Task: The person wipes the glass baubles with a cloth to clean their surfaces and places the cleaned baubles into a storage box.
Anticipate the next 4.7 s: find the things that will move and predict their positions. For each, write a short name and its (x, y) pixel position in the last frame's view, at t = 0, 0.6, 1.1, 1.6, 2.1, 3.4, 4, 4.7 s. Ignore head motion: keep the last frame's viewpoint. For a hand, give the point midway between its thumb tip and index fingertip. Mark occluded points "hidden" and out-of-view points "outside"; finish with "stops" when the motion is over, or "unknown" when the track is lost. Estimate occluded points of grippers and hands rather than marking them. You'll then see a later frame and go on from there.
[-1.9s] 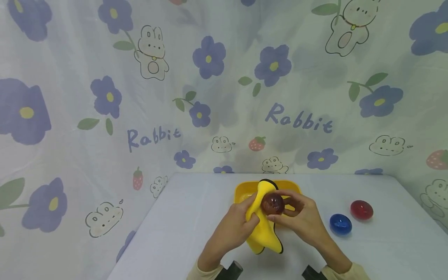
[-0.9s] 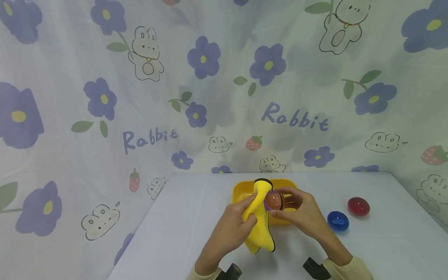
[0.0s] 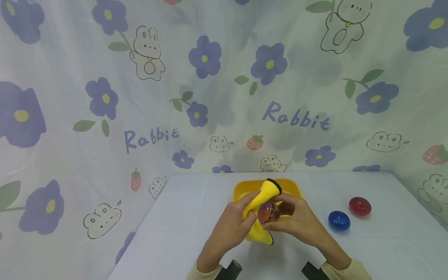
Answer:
purple glass bauble: (268, 212) (267, 207) (268, 202) (271, 200) (274, 200) (266, 206) (272, 200) (272, 201)
right hand: (258, 215) (260, 209) (262, 203) (264, 201) (265, 201) (259, 208) (264, 200) (265, 201)

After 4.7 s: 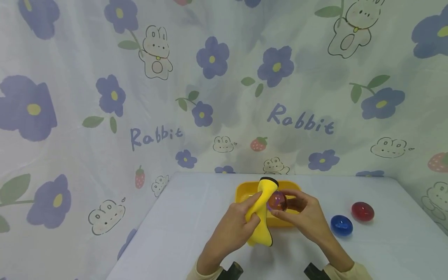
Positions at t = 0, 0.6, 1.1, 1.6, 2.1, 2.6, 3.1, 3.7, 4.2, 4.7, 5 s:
purple glass bauble: (277, 202) (273, 211) (269, 213) (272, 207) (274, 204) (277, 201) (278, 203) (270, 215) (269, 213) (276, 205) (278, 202)
right hand: (269, 202) (262, 212) (260, 212) (264, 207) (267, 204) (270, 200) (269, 205) (259, 216) (259, 213) (267, 205) (269, 202)

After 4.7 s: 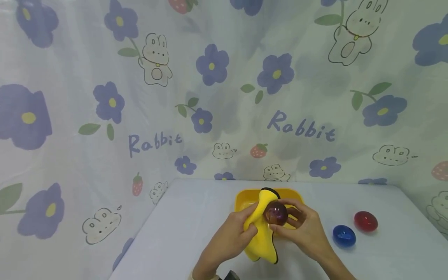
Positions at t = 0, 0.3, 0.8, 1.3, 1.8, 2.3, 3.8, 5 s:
yellow cloth with black trim: (261, 228) (261, 228) (260, 222) (257, 218) (257, 226) (259, 229) (255, 219) (256, 234)
purple glass bauble: (276, 214) (278, 211) (275, 218) (269, 225) (270, 222) (272, 217) (267, 224) (268, 221)
right hand: (267, 214) (269, 211) (265, 217) (260, 224) (260, 221) (263, 217) (257, 224) (259, 221)

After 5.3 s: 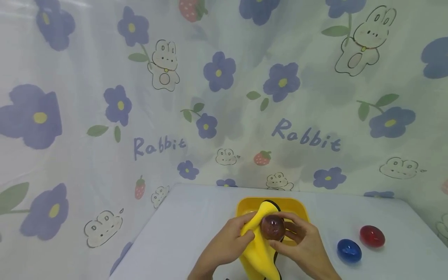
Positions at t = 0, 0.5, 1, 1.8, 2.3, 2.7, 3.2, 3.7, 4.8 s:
yellow cloth with black trim: (258, 243) (257, 244) (256, 247) (241, 264) (235, 271) (232, 276) (232, 277) (234, 279) outside
purple glass bauble: (272, 227) (272, 225) (275, 225) (273, 205) (266, 202) (261, 204) (256, 210) (256, 218) (252, 215)
left hand: (253, 224) (251, 224) (245, 224) (220, 247) (213, 260) (210, 267) (211, 268) (211, 270) (211, 272)
right hand: (264, 227) (265, 226) (268, 228) (266, 208) (258, 204) (253, 205) (248, 210) (246, 218) (267, 207)

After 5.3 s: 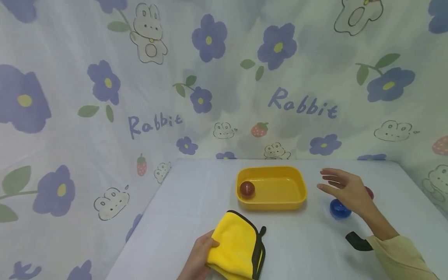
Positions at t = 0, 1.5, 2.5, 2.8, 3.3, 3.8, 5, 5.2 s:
yellow cloth with black trim: (237, 246) (238, 246) (243, 223) (245, 204) (260, 186) (263, 183) (259, 197) (259, 198)
blue glass bauble: (340, 208) (339, 208) (316, 201) (302, 191) (282, 179) (279, 181) (270, 189) (271, 188)
left hand: (214, 238) (216, 240) (223, 210) (225, 190) (243, 175) (254, 177) (252, 186) (253, 188)
right hand: (314, 179) (336, 210) (311, 201) (298, 191) (277, 180) (272, 182) (264, 191) (264, 190)

